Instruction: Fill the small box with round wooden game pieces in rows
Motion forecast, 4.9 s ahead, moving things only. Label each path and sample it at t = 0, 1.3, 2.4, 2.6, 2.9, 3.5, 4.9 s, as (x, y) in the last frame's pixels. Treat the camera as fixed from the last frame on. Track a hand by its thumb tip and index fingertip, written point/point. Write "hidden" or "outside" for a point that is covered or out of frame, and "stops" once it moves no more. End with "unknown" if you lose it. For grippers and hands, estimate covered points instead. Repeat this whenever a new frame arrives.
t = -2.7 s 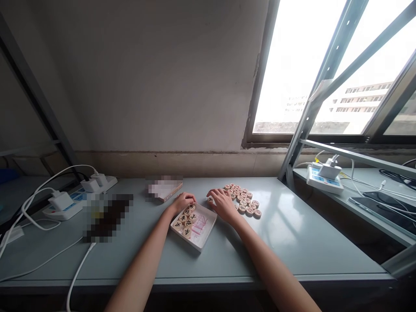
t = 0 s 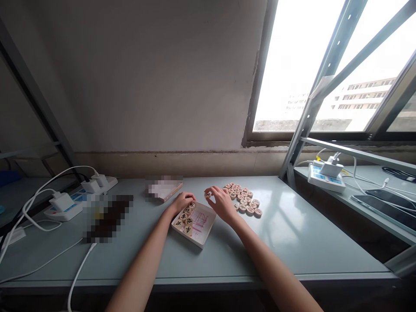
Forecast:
round wooden game piece: (208, 195) (219, 195) hidden hidden hidden hidden hidden
round wooden game piece: (188, 222) (189, 221) (210, 197) (215, 202) (215, 202) (221, 199) hidden
round wooden game piece: hidden hidden (189, 212) (189, 212) (189, 212) (189, 212) (219, 197)
right hand: (208, 196)/(205, 193) (193, 221)/(186, 217) (209, 197)/(205, 196) (214, 202)/(210, 200) (215, 201)/(214, 201) (195, 220)/(187, 213) (219, 200)/(217, 200)

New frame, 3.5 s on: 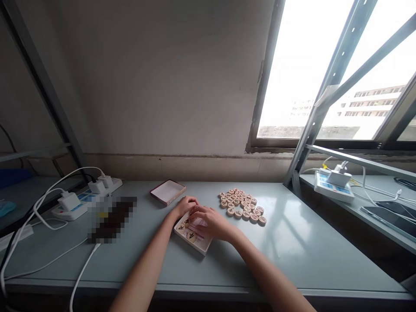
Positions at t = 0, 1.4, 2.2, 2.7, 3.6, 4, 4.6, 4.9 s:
shallow white square box: (194, 231) (196, 230) (194, 229) (193, 224) (193, 218) (192, 220) (194, 225) (193, 230)
folded red-printed game board sheet: (198, 233) (198, 233) (200, 229) (203, 217) (223, 232) (222, 234) stops
round wooden game piece: (191, 217) (222, 203) (224, 206) hidden hidden hidden hidden hidden
round wooden game piece: (189, 236) (189, 236) (189, 236) (189, 236) (189, 236) (189, 236) (197, 230) (198, 218)
left hand: (195, 206)/(197, 209) (195, 207)/(197, 209) (195, 205)/(198, 208) (191, 201)/(194, 204) (187, 200)/(191, 201) (188, 201)/(191, 202) (193, 203)/(197, 205) (194, 206)/(197, 208)
right hand: (198, 225)/(190, 218) (222, 206)/(220, 206) (202, 232)/(194, 221) (208, 210)/(201, 207) (231, 222)/(219, 224) (232, 226)/(219, 226) (201, 239)/(192, 236) (200, 221)/(195, 218)

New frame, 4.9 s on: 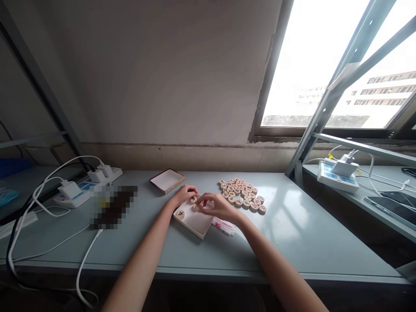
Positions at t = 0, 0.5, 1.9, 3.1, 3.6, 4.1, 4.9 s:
round wooden game piece: (199, 206) (220, 193) hidden hidden hidden hidden hidden
round wooden game piece: (192, 203) (192, 203) (217, 193) (220, 193) (220, 196) hidden hidden
round wooden game piece: (194, 199) (194, 199) (194, 199) (194, 199) (193, 207) (213, 198) (220, 197)
right hand: (200, 210)/(196, 207) (221, 193)/(217, 192) (213, 194)/(213, 193) (220, 192)/(219, 194) (198, 212)/(191, 207) (212, 197)/(209, 196) (187, 228)/(183, 226)

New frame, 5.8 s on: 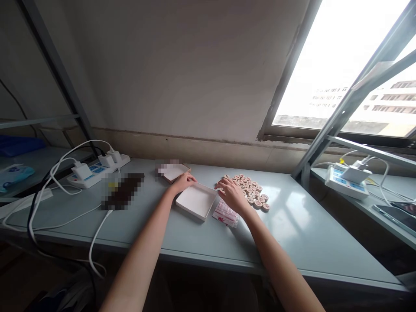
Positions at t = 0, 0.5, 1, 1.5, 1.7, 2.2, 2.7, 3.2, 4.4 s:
shallow white square box: (196, 201) (193, 196) (200, 202) (202, 206) (202, 206) (205, 207) (208, 207) (208, 211) (209, 213)
folded red-printed game board sheet: (226, 214) (230, 213) (224, 194) (207, 201) (207, 201) (210, 201) (216, 207) stops
left hand: (193, 183)/(196, 184) (190, 179)/(192, 180) (199, 182)/(202, 184) (205, 182)/(206, 187) (208, 182)/(207, 188) (205, 198)/(208, 186) (207, 188)/(206, 189) (207, 191)/(206, 192) (208, 198)/(211, 194)
right hand: (220, 190)/(216, 191) (231, 213)/(223, 203) (217, 189)/(221, 194) (210, 199)/(203, 193) (209, 201)/(203, 191) (208, 199)/(207, 197) (227, 189)/(223, 188) (228, 192)/(221, 190) (219, 187)/(216, 188)

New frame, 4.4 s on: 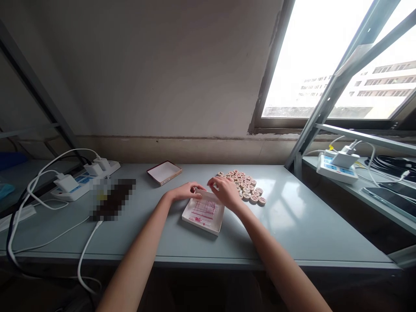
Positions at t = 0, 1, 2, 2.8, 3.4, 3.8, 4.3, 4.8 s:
shallow white square box: (203, 213) (206, 214) (206, 210) (206, 207) (204, 205) (204, 206) (205, 206) (203, 203)
round wooden game piece: (212, 185) (199, 192) (198, 193) stops
round wooden game piece: hidden hidden (221, 184) (210, 193) stops
round wooden game piece: hidden hidden hidden hidden (233, 191) (234, 191) (216, 195) (218, 204)
left hand: (201, 198)/(205, 193) (201, 194)/(205, 194) (206, 199)/(203, 193) (203, 196)/(201, 191) (201, 186)/(197, 188) (199, 187)/(199, 188) stops
right hand: (212, 185)/(209, 187) (205, 197)/(202, 196) (220, 187)/(220, 184) (211, 197)/(211, 193) (231, 196)/(227, 191) (233, 194)/(229, 192) (217, 196)/(216, 190) (231, 186)/(232, 183)

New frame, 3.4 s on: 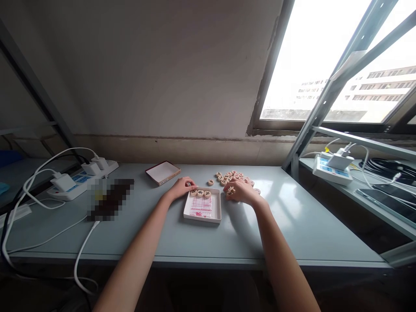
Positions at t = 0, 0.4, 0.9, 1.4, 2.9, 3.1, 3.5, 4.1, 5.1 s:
round wooden game piece: (231, 191) (232, 191) (214, 195) (216, 203) stops
round wooden game piece: hidden hidden hidden (232, 186) hidden (195, 205) (191, 201) stops
round wooden game piece: (210, 183) (210, 183) (210, 183) (210, 183) (210, 183) (210, 183) (210, 183) (210, 183) (218, 186)
left hand: (199, 186)/(196, 189) (198, 188)/(198, 188) (196, 188)/(197, 190) (196, 186)/(197, 187) (201, 196)/(203, 187) (200, 201)/(204, 193) (200, 199)/(203, 194) (197, 184)/(196, 180) (200, 193)/(198, 193)
right hand: (229, 196)/(225, 192) (231, 195)/(227, 193) (215, 197)/(214, 191) (230, 186)/(231, 184) (221, 182)/(213, 180) (224, 186)/(212, 181) (218, 188)/(212, 184) (218, 188)/(212, 178) (217, 188)/(215, 186)

